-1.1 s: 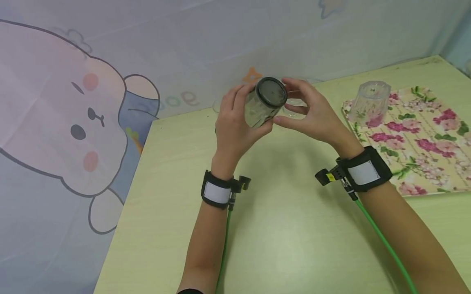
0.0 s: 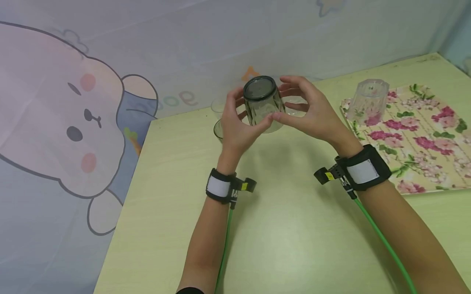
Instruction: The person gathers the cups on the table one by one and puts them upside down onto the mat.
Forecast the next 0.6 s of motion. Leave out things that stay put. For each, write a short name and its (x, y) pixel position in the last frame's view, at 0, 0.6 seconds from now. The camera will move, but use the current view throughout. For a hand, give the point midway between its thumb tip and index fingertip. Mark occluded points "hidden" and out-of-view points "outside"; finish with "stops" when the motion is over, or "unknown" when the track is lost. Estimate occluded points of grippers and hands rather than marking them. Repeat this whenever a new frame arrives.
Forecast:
smoky gray glass tumbler: (263, 102) (286, 105)
left hand: (264, 105) (286, 107)
right hand: (280, 101) (293, 100)

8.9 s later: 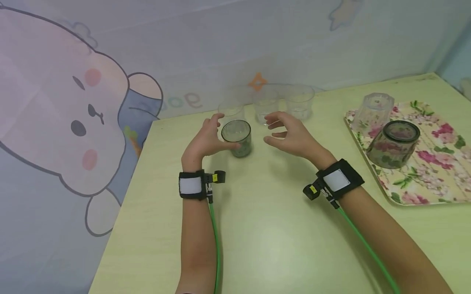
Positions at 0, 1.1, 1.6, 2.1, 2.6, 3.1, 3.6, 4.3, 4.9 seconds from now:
smoky gray glass tumbler: (238, 138) (237, 138) (237, 138) (241, 130) (248, 124) (252, 119) (260, 116) (276, 116) (281, 115)
left hand: (239, 131) (236, 137) (239, 139) (243, 133) (249, 128) (252, 124) (259, 121) (272, 122) (277, 121)
right hand: (269, 129) (249, 136) (249, 136) (252, 129) (259, 124) (263, 119) (272, 115) (286, 114) (291, 114)

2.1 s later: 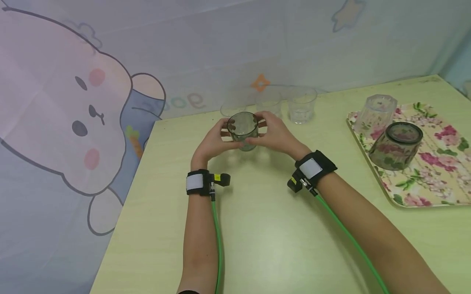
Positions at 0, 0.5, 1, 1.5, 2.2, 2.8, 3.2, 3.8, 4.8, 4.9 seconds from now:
smoky gray glass tumbler: (244, 131) (250, 125) (255, 119) (263, 117) (279, 117) (283, 116) (284, 115) (281, 116) (273, 88) (275, 88)
left hand: (246, 133) (251, 129) (254, 125) (262, 122) (275, 123) (279, 122) (281, 119) (278, 117) (264, 100) (266, 101)
right hand: (255, 130) (261, 125) (265, 120) (274, 116) (289, 115) (294, 115) (295, 115) (292, 116) (291, 112) (292, 112)

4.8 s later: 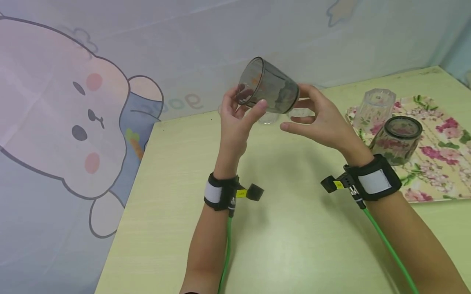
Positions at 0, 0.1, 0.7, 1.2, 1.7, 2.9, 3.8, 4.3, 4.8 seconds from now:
smoky gray glass tumbler: (268, 87) (269, 87) (277, 89) (287, 97) (286, 100) (291, 93) (286, 99) (285, 110) (285, 116)
left hand: (259, 99) (261, 100) (267, 103) (276, 109) (278, 111) (273, 104) (273, 105) (281, 113) (285, 119)
right hand: (287, 110) (288, 110) (296, 101) (301, 100) (300, 101) (307, 97) (302, 101) (296, 106) (291, 112)

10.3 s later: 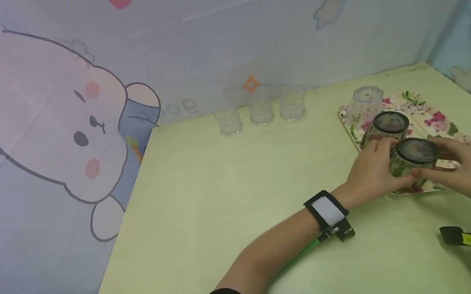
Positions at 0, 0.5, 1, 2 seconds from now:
smoky gray glass tumbler: (412, 162) (410, 163) (403, 170) (403, 170)
left hand: (399, 159) (398, 161) (379, 160) (282, 119)
right hand: (407, 152) (408, 153) (417, 142) (356, 120)

